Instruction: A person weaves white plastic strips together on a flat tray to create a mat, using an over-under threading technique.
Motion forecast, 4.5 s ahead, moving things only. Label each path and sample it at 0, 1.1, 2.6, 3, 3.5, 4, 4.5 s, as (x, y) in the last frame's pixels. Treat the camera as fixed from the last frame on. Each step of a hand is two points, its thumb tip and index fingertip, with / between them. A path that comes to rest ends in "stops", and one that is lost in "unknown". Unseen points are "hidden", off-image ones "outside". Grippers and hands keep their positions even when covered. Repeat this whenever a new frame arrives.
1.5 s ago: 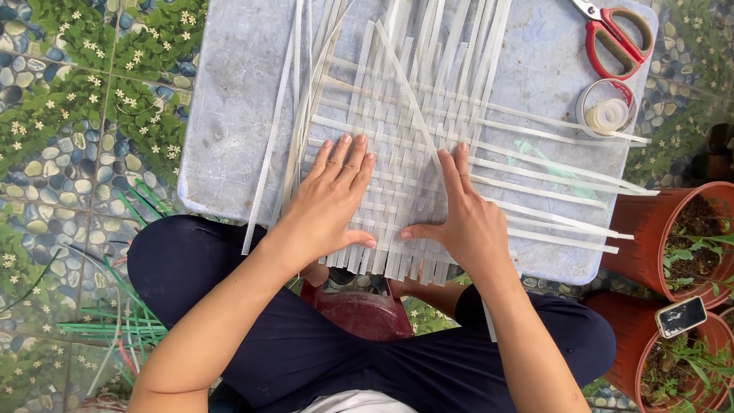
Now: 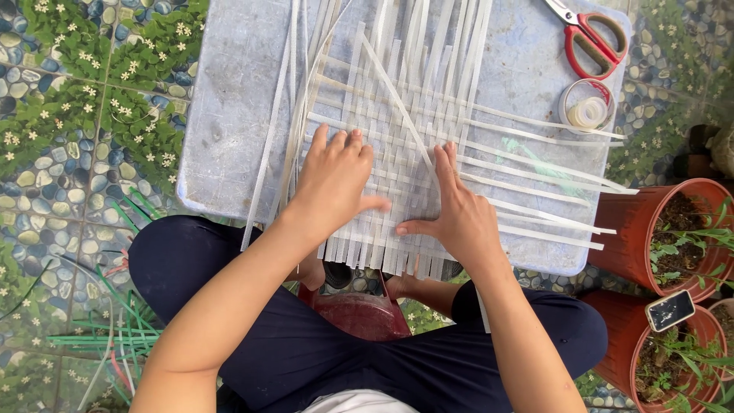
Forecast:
single white plastic strip: (437, 178) (488, 128) (466, 125) (464, 129) (467, 124) (468, 127) (513, 154)
left hand: (388, 211)/(369, 148) (431, 148)/(405, 77) (430, 143)/(411, 85) (428, 144)/(411, 88) (430, 144)/(412, 89) (363, 120)/(348, 94) (303, 91)/(331, 78)
right hand: (390, 239)/(438, 148) (490, 121)/(476, 109) (475, 150)/(491, 112) (479, 148)/(488, 106) (474, 139)/(491, 115) (467, 160)/(481, 137) (507, 165)/(497, 159)

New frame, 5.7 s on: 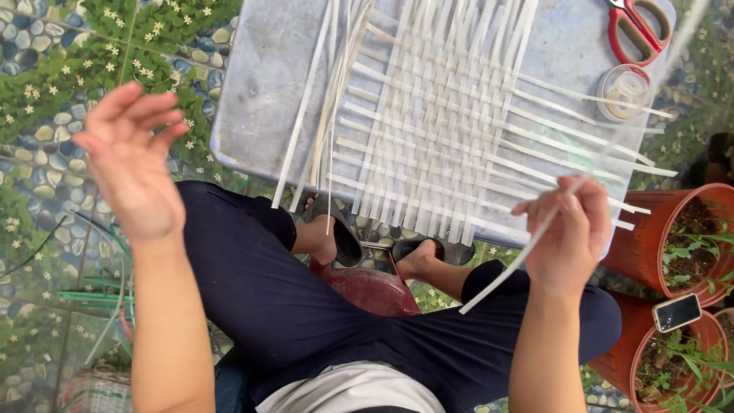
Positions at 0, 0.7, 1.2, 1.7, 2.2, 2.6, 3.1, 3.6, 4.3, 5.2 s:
single white plastic strip: (596, 163) (547, 196) (633, 224) (584, 209) (557, 192) (556, 199) (667, 299) (507, 367) (511, 358) (479, 329)
bunch of loose white plastic strips: (335, 75) (335, 75) (338, 57) (310, 48) (310, 62) (306, 64) (312, 72) (330, 83) stops
left hand: (93, 136)/(149, 90) (172, 151)/(178, 143) (351, 80)/(315, 23) (313, 60)/(299, 43) (336, 70)/(300, 38) (322, 55)/(297, 41) (324, 62)/(312, 25) (405, 164)/(397, 124) (480, 218)/(495, 188) (482, 221)/(494, 178)
right hand: (562, 193)/(558, 185) (528, 228)/(514, 226) (580, 272)/(569, 263) (541, 268)/(530, 259) (520, 253)/(507, 247) (519, 259)/(507, 252) (611, 329)/(599, 327) (514, 377)/(505, 402) (518, 375)/(503, 366) (479, 334)/(472, 315)

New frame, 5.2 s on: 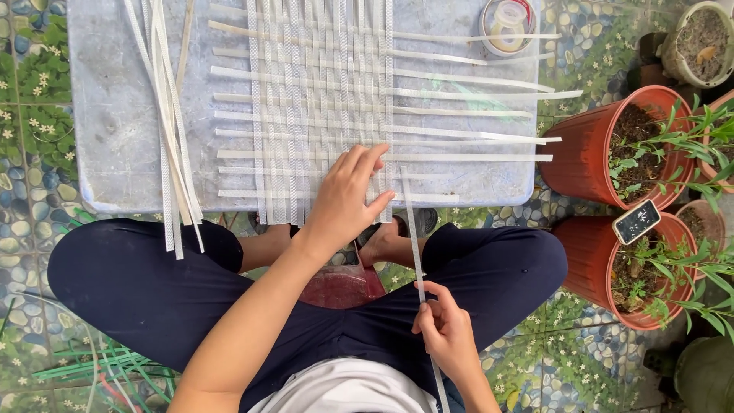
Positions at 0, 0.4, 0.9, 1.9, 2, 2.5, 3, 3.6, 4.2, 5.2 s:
single white plastic strip: (423, 301) (425, 298) (425, 296) (435, 289) (433, 289) (403, 284) (408, 278) (406, 274) stops
left hand: (392, 195)/(389, 150) (394, 188)/(398, 162) (392, 187)/(401, 168) (389, 185)/(401, 160) (390, 185)/(402, 154) (393, 186)/(396, 146) (395, 147)/(401, 145) (419, 143)/(423, 146) (416, 127)/(427, 138) (393, 116)/(419, 126)
right hand: (424, 305)/(415, 288) (427, 307)/(420, 289) (427, 307)/(420, 290) (432, 291)/(430, 274) (430, 290)/(427, 274) (400, 283)/(395, 290) (407, 239)/(386, 257) (406, 241)/(384, 257) (408, 241)/(386, 258) (405, 224)/(387, 246)

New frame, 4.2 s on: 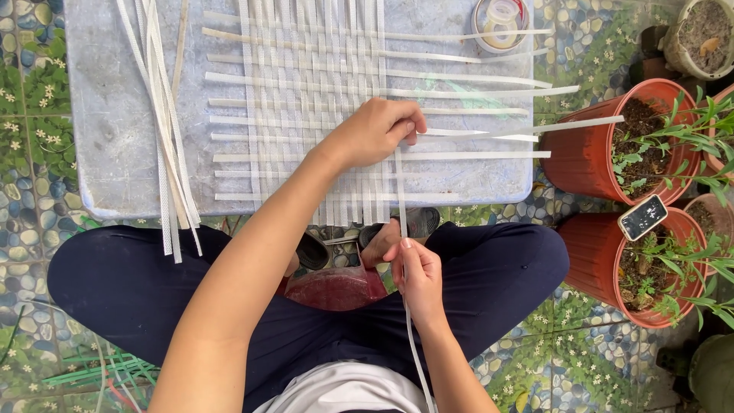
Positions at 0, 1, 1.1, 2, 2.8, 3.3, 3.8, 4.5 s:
single white plastic strip: (405, 270) (405, 268) (405, 267) (407, 264) (406, 261) (407, 259) (402, 252) (402, 248)
left hand: (409, 126)/(420, 136) (386, 115)/(412, 124) (381, 112)/(407, 120) (382, 138)/(403, 131) (383, 117)/(403, 107) (374, 112)/(402, 109) (381, 110)/(397, 112) (386, 115)/(408, 87)
right hand: (405, 240)/(384, 258) (401, 223)/(384, 245) (400, 223)/(383, 245) (402, 227)/(386, 249) (406, 218)/(383, 238) (404, 258)/(395, 283) (399, 244)/(390, 270) (399, 232)/(391, 259)

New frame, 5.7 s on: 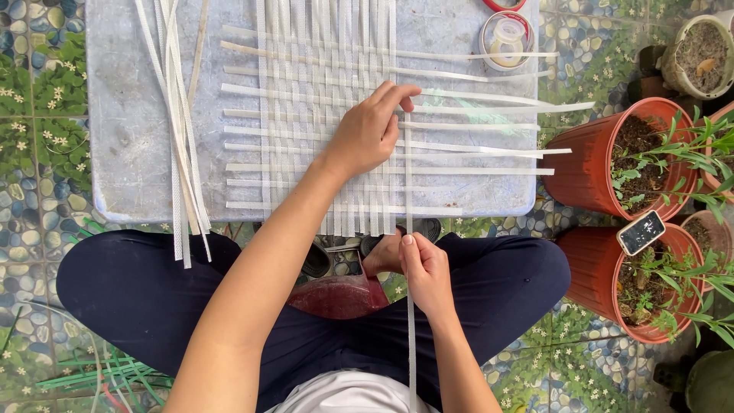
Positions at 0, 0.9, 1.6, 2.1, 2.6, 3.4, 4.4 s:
left hand: (390, 123)/(421, 97) (395, 127)/(419, 90) (399, 134)/(424, 95) stops
right hand: (407, 237)/(399, 263) (408, 247)/(400, 273) (408, 247)/(400, 274) (408, 246)/(400, 274) (408, 246)/(401, 273) (406, 248)/(398, 280) (407, 242)/(401, 273)

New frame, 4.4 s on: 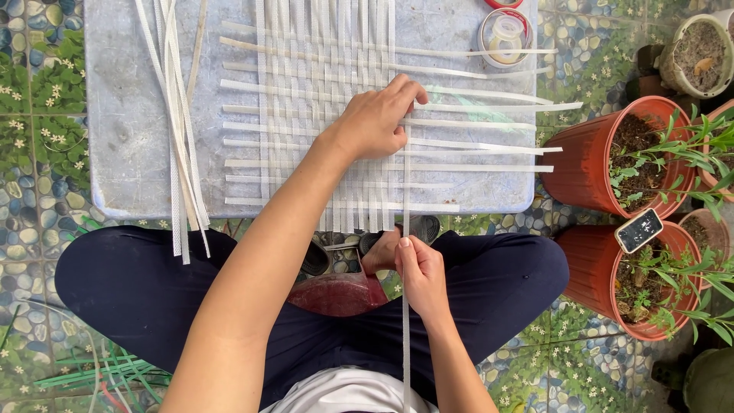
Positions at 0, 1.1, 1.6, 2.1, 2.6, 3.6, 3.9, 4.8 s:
single white plastic strip: (406, 249) (409, 248) (417, 240) (414, 240) (413, 239) (417, 236) (420, 233) (418, 218)
left hand: (394, 132)/(420, 106) (401, 128)/(410, 104) (407, 132)/(405, 111) (405, 132)/(391, 126) (408, 134)/(403, 117) (403, 97)/(404, 86) (377, 94)/(390, 107) (391, 86)/(406, 79)
right hand: (404, 239)/(398, 270) (406, 229)/(401, 263) (414, 221)/(409, 259) (412, 223)/(406, 259) (411, 224)/(406, 258) (414, 222)/(418, 257) (417, 223)/(421, 258) (416, 218)/(416, 251)

